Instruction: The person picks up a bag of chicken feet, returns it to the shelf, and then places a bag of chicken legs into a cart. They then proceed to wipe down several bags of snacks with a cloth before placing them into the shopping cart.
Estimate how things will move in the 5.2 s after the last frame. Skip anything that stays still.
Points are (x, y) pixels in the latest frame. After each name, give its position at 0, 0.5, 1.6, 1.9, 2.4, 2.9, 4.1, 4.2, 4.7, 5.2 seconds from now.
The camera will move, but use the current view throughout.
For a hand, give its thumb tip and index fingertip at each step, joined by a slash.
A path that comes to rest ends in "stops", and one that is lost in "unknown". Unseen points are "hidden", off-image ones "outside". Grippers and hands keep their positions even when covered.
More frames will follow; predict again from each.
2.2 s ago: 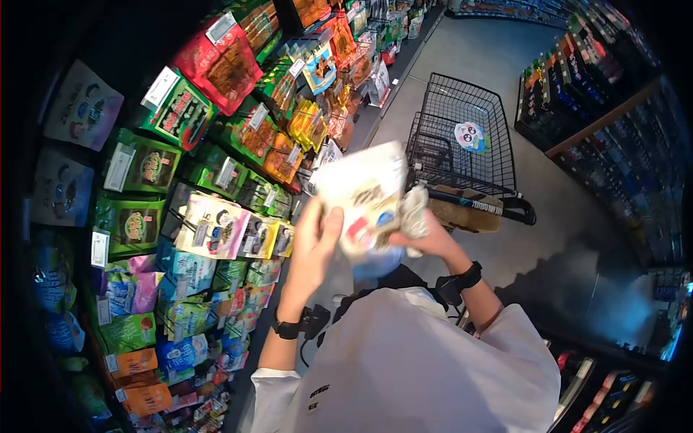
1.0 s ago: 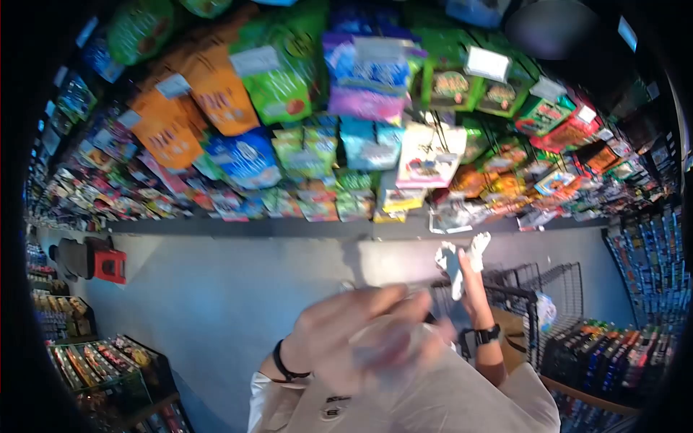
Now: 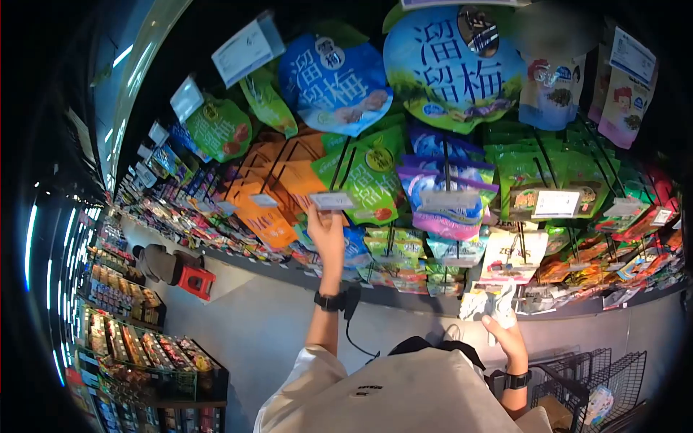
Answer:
white wiping cloth: (489, 306) (448, 291) (455, 355) (497, 363) (434, 356) (389, 382) outside outside outside outside
green plum snack bag: (365, 181) (372, 180) (369, 209) (365, 238) (433, 342) (386, 376) (462, 425) outside (503, 425) (494, 417)
left hand: (338, 208)/(331, 202) (340, 189)/(337, 179) (354, 222)/(353, 207) (352, 258)/(351, 245) (407, 362)/(417, 333) (354, 380)/(377, 370) outside outside outside outside
right hand: (483, 319)/(483, 306) (437, 301)/(447, 304) (434, 357)/(448, 348) (499, 364)/(508, 353) (419, 365)/(445, 340) (373, 386)/(397, 367) outside outside outside outside

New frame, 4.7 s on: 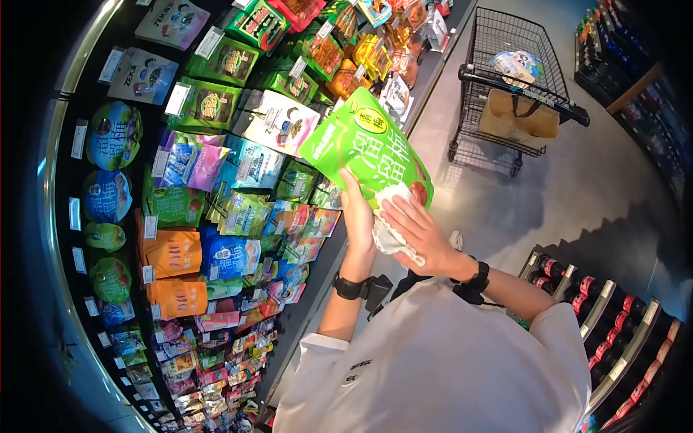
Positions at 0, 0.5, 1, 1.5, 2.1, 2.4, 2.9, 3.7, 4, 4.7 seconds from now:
white wiping cloth: (392, 225) (430, 193) (403, 213) (337, 282) (493, 195) (502, 190) (461, 183) (383, 220) (423, 214) (415, 208)
green plum snack bag: (368, 152) (340, 167) (347, 203) (303, 210) (312, 207) (303, 206) (318, 195) (340, 185) (359, 181) (386, 211)
left hand: (343, 171)/(363, 161) (290, 186)/(318, 171) (305, 220)/(290, 200) (315, 228)/(319, 202) (315, 214)/(322, 194) (276, 208)/(290, 185) (316, 201)/(328, 182) (314, 186)/(340, 168) (329, 197)/(352, 180) (388, 220)/(391, 198)
right hand: (397, 250)/(384, 215) (409, 203)/(409, 184) (382, 213)/(386, 202) (333, 280)/(327, 259) (518, 194)/(496, 175) (520, 190)/(502, 177) (445, 197)/(450, 181) (382, 234)/(375, 208) (402, 216)/(397, 204) (402, 225)/(416, 184)

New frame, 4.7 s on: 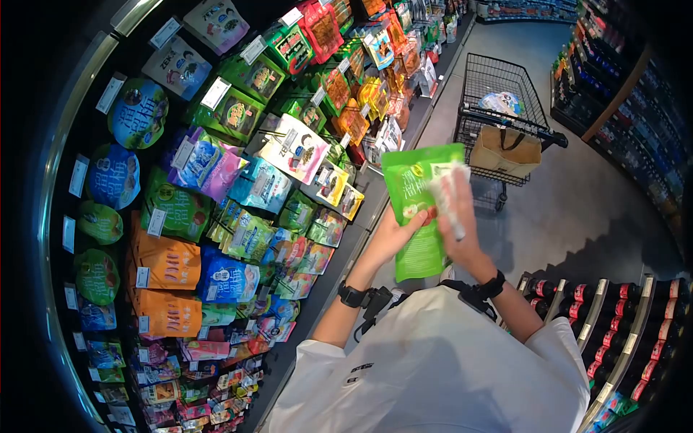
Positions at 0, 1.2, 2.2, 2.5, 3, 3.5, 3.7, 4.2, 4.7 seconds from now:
white wiping cloth: (452, 200) (435, 199) (513, 204) (532, 174) (565, 137) (554, 111) (543, 99) (529, 97) (535, 129)
green plum snack bag: (422, 209) (415, 234) (473, 183) (517, 161) (521, 177) (519, 107) (506, 96) (457, 182) (457, 182)
left hand: (426, 215)/(425, 199) (385, 256)/(405, 236) (486, 213)/(466, 175) (523, 139)/(517, 141) (550, 131)/(550, 137) (494, 46)/(504, 54) (475, 43)/(481, 51) (486, 93)/(482, 90) (486, 122)/(483, 116)
right hand: (441, 217)/(451, 180) (432, 196)/(428, 206) (497, 188)/(494, 186) (519, 192)/(529, 153) (561, 134)/(559, 122) (552, 106)/(542, 102) (533, 88)/(528, 89) (530, 102)/(528, 93) (535, 135)/(536, 130)

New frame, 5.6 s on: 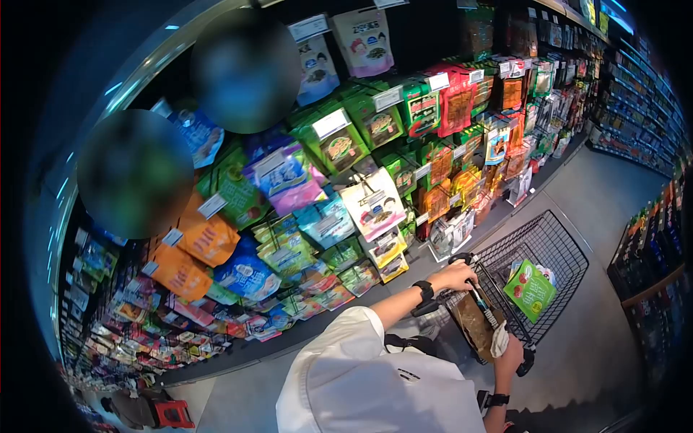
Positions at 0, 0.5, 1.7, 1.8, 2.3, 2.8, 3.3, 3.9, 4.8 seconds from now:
white wiping cloth: (499, 340) (457, 375) (464, 384) (467, 382) (437, 373) (439, 375) (439, 374) (433, 372) (440, 394)
round blue-green plum bag with panda back: hidden hidden (251, 90) (261, 88) (447, 348) (454, 357) (466, 342) (469, 339) (458, 344)
black wire shopping cart: (522, 281) (496, 298) (503, 297) stops
left hand: (470, 289)/(474, 284) (333, 238)/(340, 235) (224, 123)/(232, 107) (236, 125)/(241, 110) (419, 345)/(442, 330) (426, 361)/(446, 357) (435, 344)/(454, 331) (426, 337)/(443, 322) (422, 351)/(437, 323)
right hand: (498, 342)/(506, 337) (461, 383)/(468, 372) (457, 387)/(465, 378) (461, 381)/(469, 373) (428, 367)/(459, 360) (412, 378)/(447, 361) (417, 379)/(445, 363) (472, 373)/(473, 352) (437, 383)/(461, 369)

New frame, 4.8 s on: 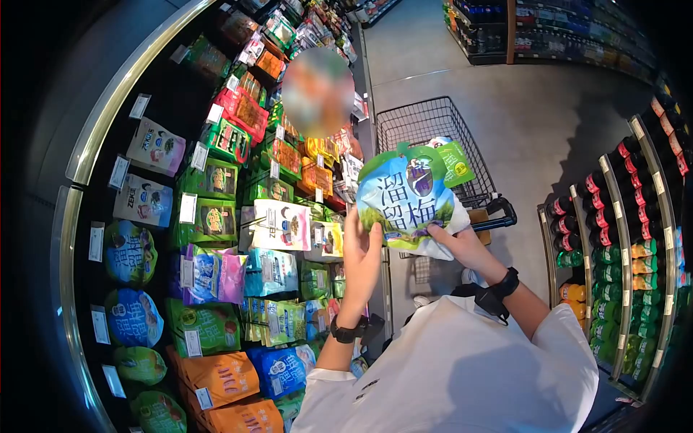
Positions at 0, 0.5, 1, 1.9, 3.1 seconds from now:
white wiping cloth: (446, 229) (397, 208) (399, 204) (425, 205) (407, 224)
round blue-green plum bag with panda back: (404, 195) (396, 227) (413, 245) (401, 230) (416, 179)
left hand: (380, 224)/(362, 200) (392, 235)/(385, 215) (392, 235)/(408, 225) (377, 220)/(392, 216) (153, 335)/(152, 333)
right hand: (431, 227)/(429, 201) (411, 242)/(391, 209) (407, 215)/(400, 197) (415, 217)/(410, 206) (404, 213)/(406, 202)

